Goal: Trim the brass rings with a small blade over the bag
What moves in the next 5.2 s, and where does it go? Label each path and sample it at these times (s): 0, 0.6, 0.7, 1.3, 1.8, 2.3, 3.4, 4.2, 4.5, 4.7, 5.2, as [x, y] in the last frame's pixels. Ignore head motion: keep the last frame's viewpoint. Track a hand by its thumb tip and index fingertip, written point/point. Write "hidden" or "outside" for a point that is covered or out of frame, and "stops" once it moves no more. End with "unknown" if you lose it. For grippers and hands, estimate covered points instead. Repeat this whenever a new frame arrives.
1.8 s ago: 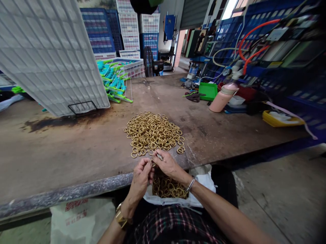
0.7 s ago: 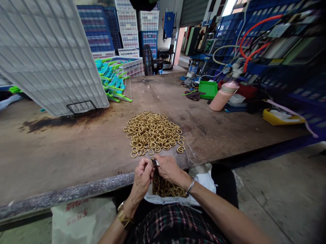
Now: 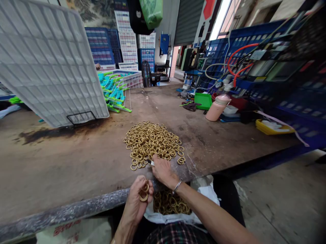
small blade with white handle: [151, 163] [160, 171] [158, 173] [162, 170] [160, 175] [158, 176] [184, 161] [168, 164] [168, 168] [167, 173] [167, 171]
brass ring: [152, 168] [153, 172] [153, 174] [155, 176] [157, 176] [156, 176] hidden hidden hidden hidden hidden
brass ring: [180, 161] [180, 161] [180, 161] [180, 161] [180, 161] [180, 161] [180, 161] [169, 166] [164, 168] [162, 171] [159, 171]
left hand: [146, 178]/[145, 180] [150, 173]/[148, 174] [151, 172]/[150, 175] [155, 175]/[155, 179] [156, 173]/[154, 178] [155, 174]/[156, 180] [167, 194]/[165, 194] unknown
right hand: [154, 165]/[154, 160] [158, 172]/[154, 169] [158, 174]/[154, 171] [156, 170]/[157, 175] [161, 175]/[158, 177] [161, 179]/[157, 177] [183, 162]/[180, 155] [169, 164]/[165, 162] [167, 170]/[163, 168] [164, 173]/[162, 173] [162, 171]/[161, 175]

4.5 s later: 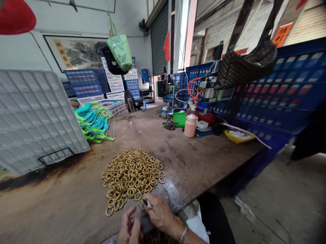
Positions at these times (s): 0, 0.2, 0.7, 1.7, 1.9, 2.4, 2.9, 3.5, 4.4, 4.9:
small blade with white handle: [148, 204] [147, 210] [145, 209] [148, 204] [148, 205] [146, 205] [145, 206] [143, 215] [147, 205] [147, 207]
brass ring: [142, 205] [140, 211] [135, 211] [140, 213] [139, 213] [138, 215] stops
left hand: [139, 216]/[135, 209] [141, 209]/[140, 208] [132, 210]/[134, 213] [139, 215]/[141, 215] [139, 215]/[141, 215] [139, 216]/[141, 219] [136, 215]/[138, 222] [136, 215]/[138, 221] [133, 214]/[133, 220] [135, 213]/[136, 217]
right hand: [147, 206]/[142, 205] [143, 211]/[142, 212] [139, 210]/[139, 215] [141, 207]/[143, 214] [142, 207]/[144, 213] [140, 209]/[140, 212] [139, 207]/[138, 212] [146, 218]/[142, 217] [140, 209]/[140, 211] [139, 208]/[138, 212]

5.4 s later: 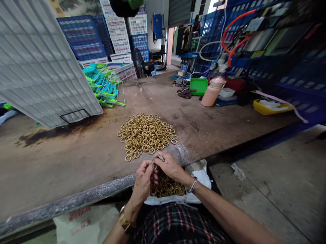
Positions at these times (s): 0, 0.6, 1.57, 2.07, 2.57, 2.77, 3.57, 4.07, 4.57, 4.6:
small blade with white handle: [160, 157] [157, 164] [175, 142] [163, 151] [158, 153] [158, 153] [156, 161] [156, 160] stops
brass ring: [174, 141] [174, 141] [162, 151] [154, 157] [151, 156] [151, 158] [152, 159] stops
left hand: [154, 163]/[154, 166] [152, 162]/[153, 167] [148, 160]/[148, 165] [151, 158]/[150, 154] [151, 157]/[153, 161] [151, 157]/[154, 162] [152, 159]/[153, 164] [151, 160]/[151, 166] [152, 162]/[151, 169] [152, 162]/[152, 169]
right hand: [155, 159]/[155, 163] [159, 167]/[155, 166] [175, 143]/[175, 141] [156, 156]/[156, 155] [151, 154]/[155, 158] [152, 154]/[155, 159] [159, 163]/[155, 161] [161, 163]/[156, 160] [161, 162]/[157, 161] [162, 161]/[158, 159]

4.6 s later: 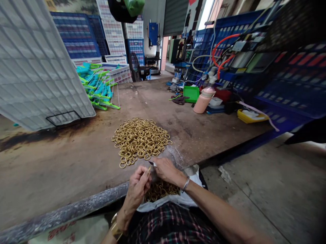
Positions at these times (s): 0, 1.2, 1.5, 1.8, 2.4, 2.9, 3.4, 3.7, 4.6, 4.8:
small blade with white handle: [153, 164] [155, 165] [154, 162] [154, 162] [151, 169] [153, 167] [168, 155] [164, 159] [154, 165] [155, 162]
brass ring: hidden [150, 166] [147, 168] [147, 169] [147, 169] [148, 172] [143, 184] [142, 182] hidden hidden
brass ring: hidden [167, 155] [167, 155] [167, 155] [167, 155] [167, 155] [164, 159] [161, 161] [146, 171] [146, 171]
left hand: [149, 170]/[148, 176] [147, 165]/[148, 166] [147, 167]/[148, 172] [147, 167]/[147, 173] [145, 167]/[145, 174] [148, 171]/[148, 181] [146, 169]/[146, 169] [146, 166]/[144, 170] [147, 169]/[147, 174] [147, 170]/[147, 174]
right hand: [157, 167]/[154, 165] [152, 165]/[150, 164] [148, 164]/[150, 167] [149, 165]/[149, 166] [153, 172]/[149, 173] [158, 170]/[153, 168] [168, 156]/[169, 153] [163, 161]/[160, 159] [149, 166]/[149, 170] [150, 164]/[149, 168]

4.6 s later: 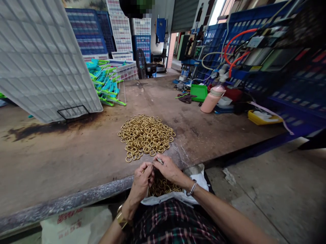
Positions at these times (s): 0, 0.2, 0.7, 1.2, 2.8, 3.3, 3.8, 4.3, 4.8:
small blade with white handle: [160, 161] [161, 158] [155, 166] [161, 156] [169, 183] [170, 180] [177, 181] [177, 181] [172, 172]
brass ring: [153, 165] [153, 165] [153, 164] [155, 191] hidden hidden hidden hidden hidden
brass ring: hidden hidden hidden hidden hidden hidden hidden [168, 186] [165, 177]
left hand: [153, 164]/[153, 169] [153, 165]/[152, 169] [152, 163]/[152, 168] [161, 181]/[160, 185] [160, 204]/[162, 204] [156, 210]/[157, 218] [163, 198]/[165, 196] [167, 186]/[170, 188] [166, 178]/[167, 182]
right hand: [155, 162]/[155, 165] [155, 160]/[154, 163] [158, 169]/[154, 168] [165, 159]/[161, 156] [166, 190]/[161, 189] [170, 187]/[166, 183] [173, 188]/[171, 184] [169, 182]/[169, 185] [166, 172]/[167, 178]

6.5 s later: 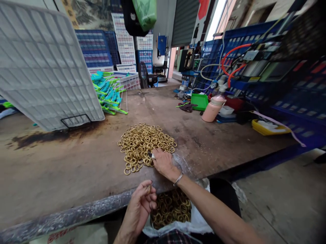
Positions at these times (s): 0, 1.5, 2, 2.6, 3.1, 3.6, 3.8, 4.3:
small blade with white handle: [152, 156] [155, 152] [154, 163] [158, 164] [157, 164] [157, 170] [154, 174] [152, 173]
brass ring: hidden hidden [147, 167] [149, 172] [149, 172] [151, 171] [150, 173] [148, 176]
left hand: [150, 187]/[150, 184] [147, 169]/[147, 170] [147, 167]/[149, 170] [148, 173]/[149, 176] [149, 172]/[151, 175] [149, 172]/[149, 177] [148, 173]/[148, 178] [148, 176]/[148, 183]
right hand: [154, 157]/[154, 155] [153, 153]/[151, 155] [148, 162]/[149, 166] [150, 166]/[152, 172] [149, 166]/[151, 172] [154, 170]/[151, 174] [157, 176]/[152, 176] [157, 175]/[153, 174]

